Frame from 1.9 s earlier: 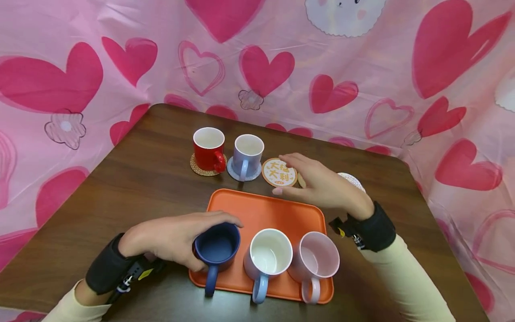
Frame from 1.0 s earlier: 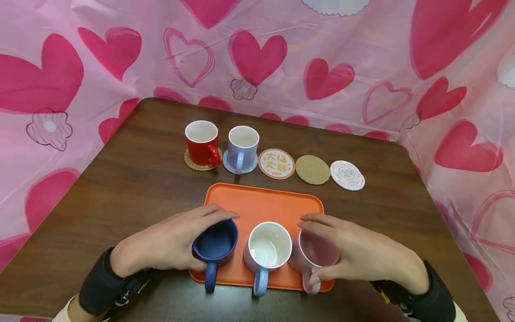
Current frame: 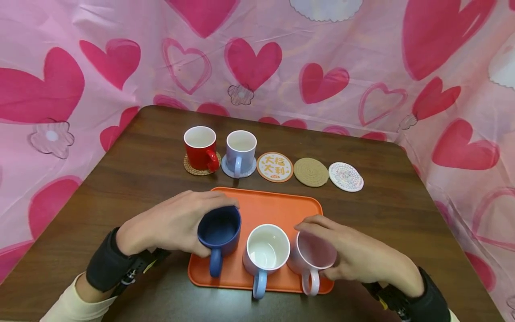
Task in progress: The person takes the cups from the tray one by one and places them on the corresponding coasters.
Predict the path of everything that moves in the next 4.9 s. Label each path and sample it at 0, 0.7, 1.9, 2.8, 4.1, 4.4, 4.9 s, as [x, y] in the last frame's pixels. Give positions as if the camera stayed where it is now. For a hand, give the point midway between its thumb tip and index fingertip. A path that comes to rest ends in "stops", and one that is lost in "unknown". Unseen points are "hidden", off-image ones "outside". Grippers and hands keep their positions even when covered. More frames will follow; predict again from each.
dark blue mug: [220, 232] [247, 187] [287, 144] [285, 156] [282, 157] stops
left hand: [223, 232] [252, 191] [292, 142] [287, 152] [283, 155] [286, 152] [268, 221]

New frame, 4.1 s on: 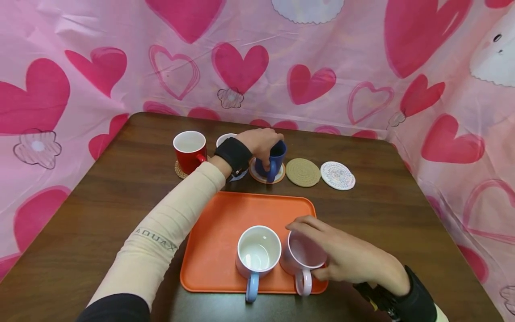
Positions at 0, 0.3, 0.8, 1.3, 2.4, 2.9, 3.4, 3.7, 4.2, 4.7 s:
pink mug: [303, 252] [303, 252] [303, 252] [303, 252] [308, 239] [314, 210] [315, 181] [315, 166] [311, 157] [309, 159]
left hand: [273, 156] [275, 153] [256, 221] [256, 259] [262, 256] stops
right hand: [295, 255] [297, 253] [295, 254] [293, 256] [297, 243] [306, 212] [309, 179] [308, 164] [306, 156] [306, 156]

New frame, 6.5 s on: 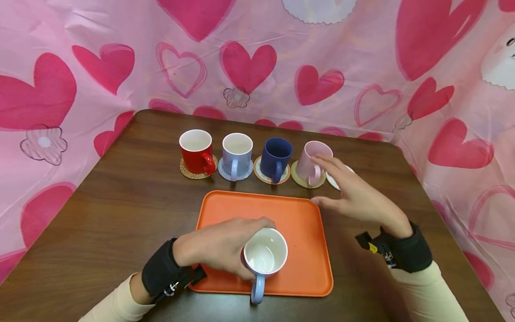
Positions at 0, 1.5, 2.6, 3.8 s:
light blue mug with white interior: [264, 255] [291, 230] [363, 162] [352, 166]
left hand: [266, 258] [244, 241] stops
right hand: [310, 181] [282, 224] [361, 152] [349, 156]

